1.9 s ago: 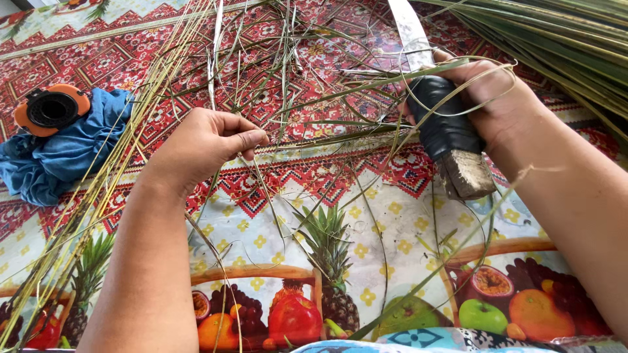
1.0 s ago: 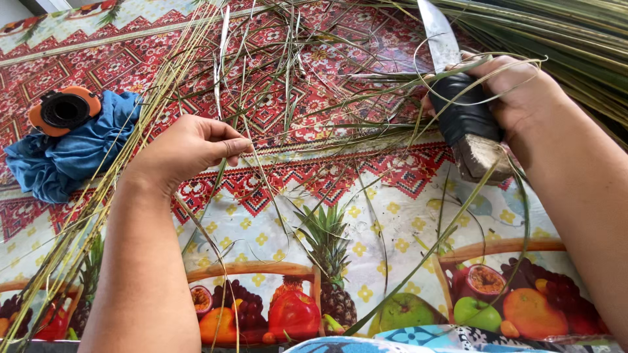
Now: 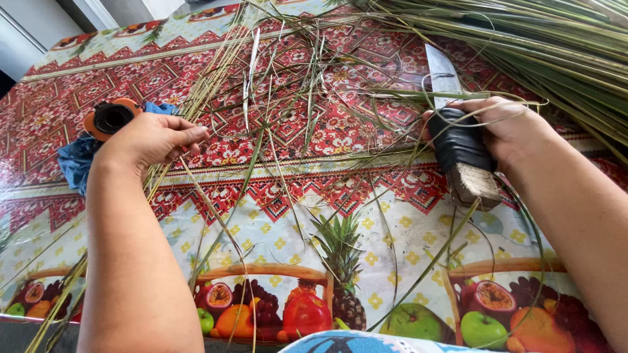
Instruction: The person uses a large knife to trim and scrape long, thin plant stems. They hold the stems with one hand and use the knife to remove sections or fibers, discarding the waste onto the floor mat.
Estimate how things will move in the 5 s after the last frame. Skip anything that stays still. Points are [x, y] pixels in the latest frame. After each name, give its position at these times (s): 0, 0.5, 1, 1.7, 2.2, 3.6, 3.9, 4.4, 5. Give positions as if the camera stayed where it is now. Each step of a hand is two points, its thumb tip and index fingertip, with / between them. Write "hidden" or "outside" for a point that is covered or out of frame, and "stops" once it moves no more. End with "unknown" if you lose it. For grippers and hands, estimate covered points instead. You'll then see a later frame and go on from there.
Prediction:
large knife with black-wrapped handle: [451, 120] [452, 118] [450, 120] [479, 109] [523, 108] [452, 93] [431, 96] [423, 107] [407, 123]
thin stripped palm midrib: [204, 133] [190, 90] hidden hidden hidden hidden hidden hidden hidden
curly green leaf strips: [453, 96] [459, 96] [460, 95] [511, 79] [546, 72] hidden hidden hidden hidden
long palm leaflet with yellow midrib: hidden hidden hidden hidden [479, 69] [413, 82] [394, 92] [378, 97] [356, 91]
left hand: [202, 131]/[203, 139] [197, 85]/[197, 88] [208, 72]/[215, 64] [431, 48]/[436, 40] [470, 66]/[481, 48] [328, 59]/[328, 22] [378, 81]/[386, 100] [347, 65]/[359, 77] [299, 60]/[303, 76]
right hand: [455, 102]/[440, 107] [452, 99]/[437, 110] [451, 101]/[437, 109] [480, 88]/[470, 94] [524, 88]/[516, 64] [446, 74]/[441, 74] [427, 83]/[420, 84] [417, 88]/[407, 99] [403, 105]/[383, 99]

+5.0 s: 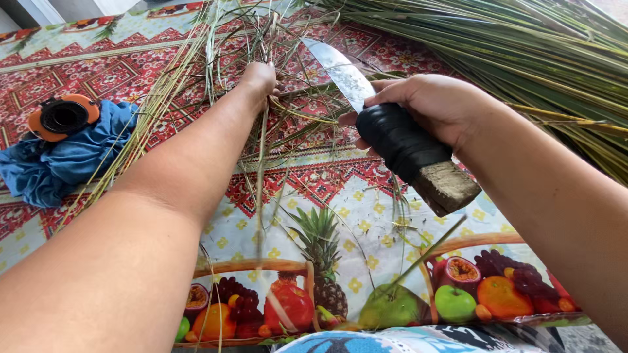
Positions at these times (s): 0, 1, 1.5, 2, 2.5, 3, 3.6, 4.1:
large knife with black-wrapped handle: [378, 118] [440, 68] [333, 119] [306, 148] [346, 100] [356, 99] [318, 173] [323, 162]
long palm leaflet with yellow midrib: [329, 93] [342, 78] [349, 79] [312, 73] [313, 118] [300, 133] [298, 125] [298, 121]
left hand: [272, 66]/[277, 82] [254, 101]/[250, 102] [275, 66]/[284, 75] [302, 75]/[310, 83] [263, 131]/[260, 145] [261, 177]/[259, 175] [279, 147]/[281, 149] [269, 146]/[279, 148]
right hand: [373, 101]/[355, 97] [439, 48]/[440, 35] [326, 105]/[312, 104] [303, 132]/[285, 144] [348, 91]/[329, 89] [360, 91]/[335, 90] [304, 156]/[273, 142] [311, 145]/[284, 137]

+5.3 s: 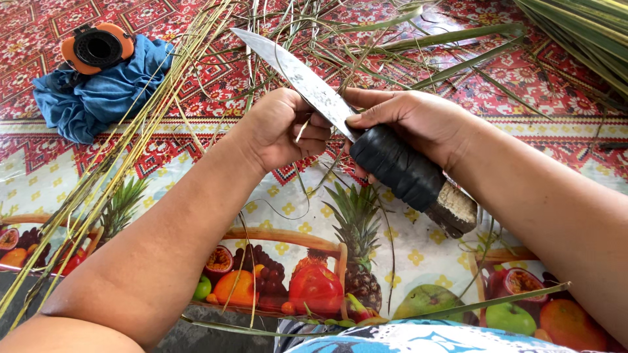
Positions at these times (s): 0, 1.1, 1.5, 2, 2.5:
large knife with black-wrapped handle: [365, 141] [376, 145] [380, 143] [384, 141] [378, 140]
long palm leaflet with yellow midrib: [355, 67] [361, 74] [363, 72] [367, 69] [369, 62]
left hand: [318, 100]/[326, 107] [326, 100]/[348, 109] [335, 107]/[353, 114] [332, 111]/[349, 114] [327, 98]/[340, 102]
right hand: [355, 120]/[332, 96] [365, 121]/[337, 107] [370, 119]/[342, 103] [373, 117]/[337, 99] [368, 115]/[337, 96]

